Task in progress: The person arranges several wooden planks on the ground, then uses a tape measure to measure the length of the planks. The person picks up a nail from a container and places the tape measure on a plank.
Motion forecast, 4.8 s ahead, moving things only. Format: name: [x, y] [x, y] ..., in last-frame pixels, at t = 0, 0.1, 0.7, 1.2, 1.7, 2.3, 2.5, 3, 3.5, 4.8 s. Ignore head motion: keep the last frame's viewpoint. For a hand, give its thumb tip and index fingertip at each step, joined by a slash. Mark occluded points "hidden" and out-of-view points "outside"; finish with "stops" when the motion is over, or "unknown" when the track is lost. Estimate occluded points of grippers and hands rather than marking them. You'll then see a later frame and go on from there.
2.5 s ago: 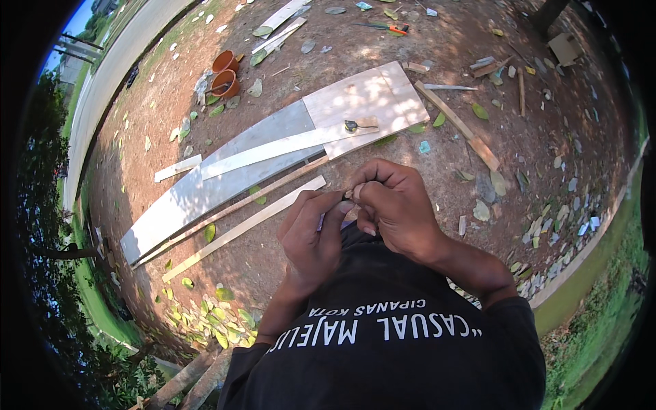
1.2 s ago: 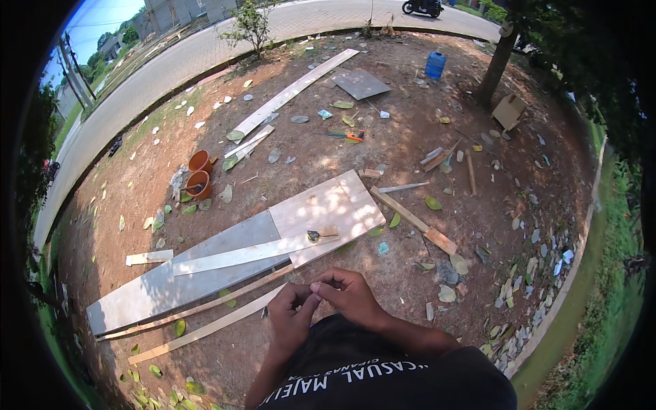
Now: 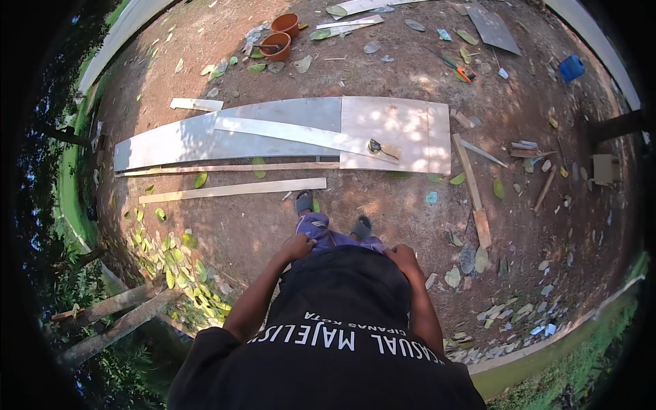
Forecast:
black and yellow tape measure: [374, 147] [374, 147] [374, 147] [374, 147] [378, 143] [384, 157] [385, 157] [378, 156] stops
left hand: [315, 243]/[308, 245] [317, 238]/[310, 243] [355, 171]/[349, 170] [357, 154]/[361, 136] [359, 153]/[359, 134] [390, 154]/[387, 152] [388, 156]/[386, 153] [379, 147]/[379, 152] stops
right hand: [386, 252]/[393, 257] [382, 251]/[391, 254] [416, 200]/[414, 204] [382, 140]/[385, 139] [377, 151]/[384, 144] [380, 164]/[385, 160] [381, 165]/[386, 160] [385, 160]/[381, 163] [396, 149]/[395, 148] [395, 147]/[402, 139]

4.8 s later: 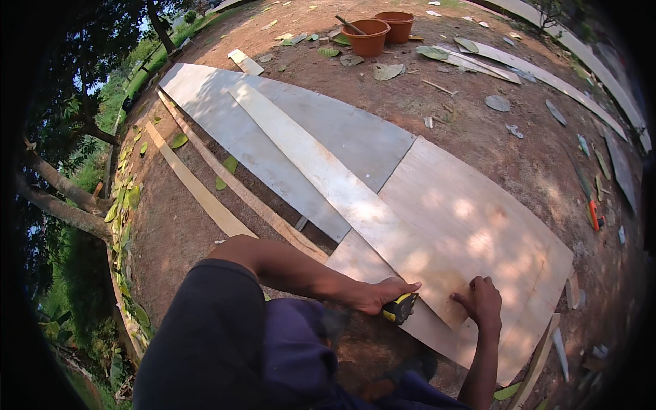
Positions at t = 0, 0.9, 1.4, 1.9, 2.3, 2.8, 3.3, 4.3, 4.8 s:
black and yellow tape measure: [400, 306] [398, 283] [387, 316] [423, 286] [445, 266] [388, 264] [379, 286] [387, 300] [394, 312]
long pale plywood strip: [326, 172] [404, 170] [392, 174] [506, 169] [531, 238] [502, 234] [491, 239] [459, 271] [459, 271]
left hand: [420, 280]/[414, 300] [422, 278]/[396, 286] [406, 313]/[396, 310] [431, 304]/[417, 287] [448, 285]/[436, 273] [403, 282]/[399, 279] [391, 302]/[383, 293] [412, 293]/[405, 290] [405, 317]/[393, 307]
right hand: [453, 299]/[474, 288] [442, 329]/[454, 324] [417, 353]/[433, 344] [405, 339]/[422, 331] [383, 322]/[390, 319] [484, 299]/[468, 301] [507, 268]/[495, 271] [424, 309]/[411, 309] [403, 316]/[403, 310]

